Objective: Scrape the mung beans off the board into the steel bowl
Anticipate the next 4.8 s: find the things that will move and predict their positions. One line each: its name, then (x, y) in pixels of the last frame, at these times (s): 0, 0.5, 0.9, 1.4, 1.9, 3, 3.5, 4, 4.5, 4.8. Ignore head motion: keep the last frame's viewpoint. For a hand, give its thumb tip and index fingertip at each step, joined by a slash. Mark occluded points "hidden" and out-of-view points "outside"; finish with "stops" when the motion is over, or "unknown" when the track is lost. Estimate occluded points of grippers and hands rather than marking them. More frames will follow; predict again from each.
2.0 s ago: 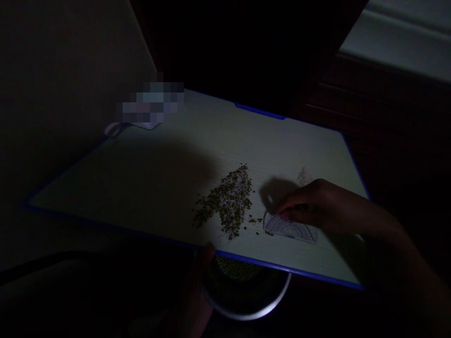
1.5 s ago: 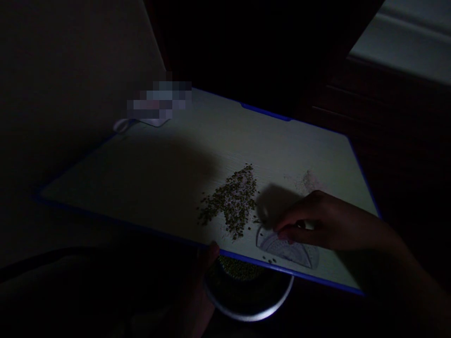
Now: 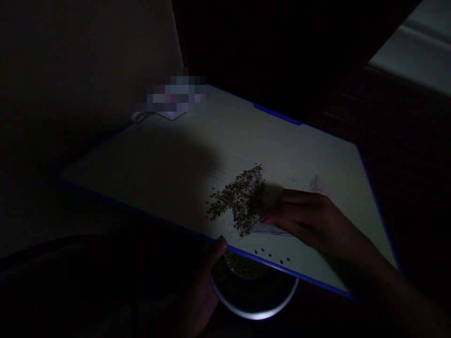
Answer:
clear plastic protractor: (278, 224) (275, 224) (274, 224) (276, 225) (274, 229) (304, 232) (287, 257) (280, 254) (297, 212) (288, 228)
left hand: (222, 238)/(230, 227) (225, 239)/(230, 233) (224, 239)/(231, 228) (224, 240)/(229, 224) (223, 237)/(230, 222) (227, 222)/(240, 211) (226, 235)/(230, 238) (225, 236)/(234, 226) (223, 238)/(228, 227) (223, 237)/(228, 226)
right hand: (273, 226)/(264, 224) (271, 226)/(262, 225) (272, 225)/(261, 227) (276, 223)/(266, 226) (270, 231)/(260, 231) (311, 231)/(297, 229) (290, 244)/(287, 248) (286, 243)/(274, 240) (299, 205)/(291, 204) (290, 220)/(278, 218)

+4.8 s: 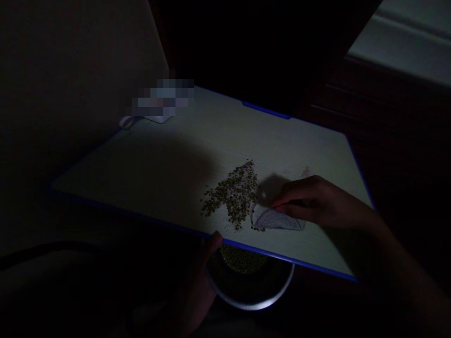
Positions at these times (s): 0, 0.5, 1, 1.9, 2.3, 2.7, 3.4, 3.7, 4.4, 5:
clear plastic protractor: (279, 218) (290, 222) (297, 230) (294, 232) (291, 232) (298, 236) (289, 242) (288, 244) (283, 232) (280, 236)
right hand: (280, 211)/(270, 210) (288, 217)/(278, 218) (291, 223)/(280, 226) (291, 226)/(281, 227) (289, 227)/(280, 230) (293, 231)/(285, 231) (288, 234)/(283, 236) (287, 235)/(280, 237) (283, 219)/(276, 221) (280, 227)/(273, 229)

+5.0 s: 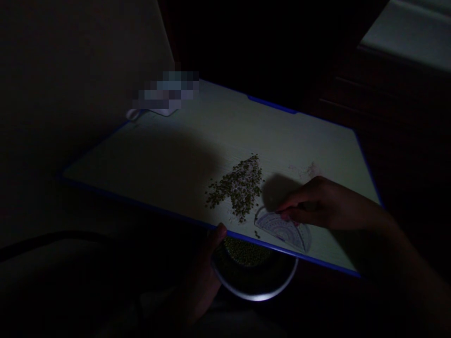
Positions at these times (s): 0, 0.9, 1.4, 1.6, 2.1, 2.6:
clear plastic protractor: (283, 229) (281, 228) (282, 214) stops
left hand: (224, 225)/(232, 216) (224, 225)/(232, 221) (224, 224)/(233, 222) (224, 225)/(233, 225) (225, 223)/(232, 227) (224, 225)/(235, 217)
right hand: (284, 220)/(276, 223) (279, 216)/(270, 217) (280, 201)/(272, 202) stops

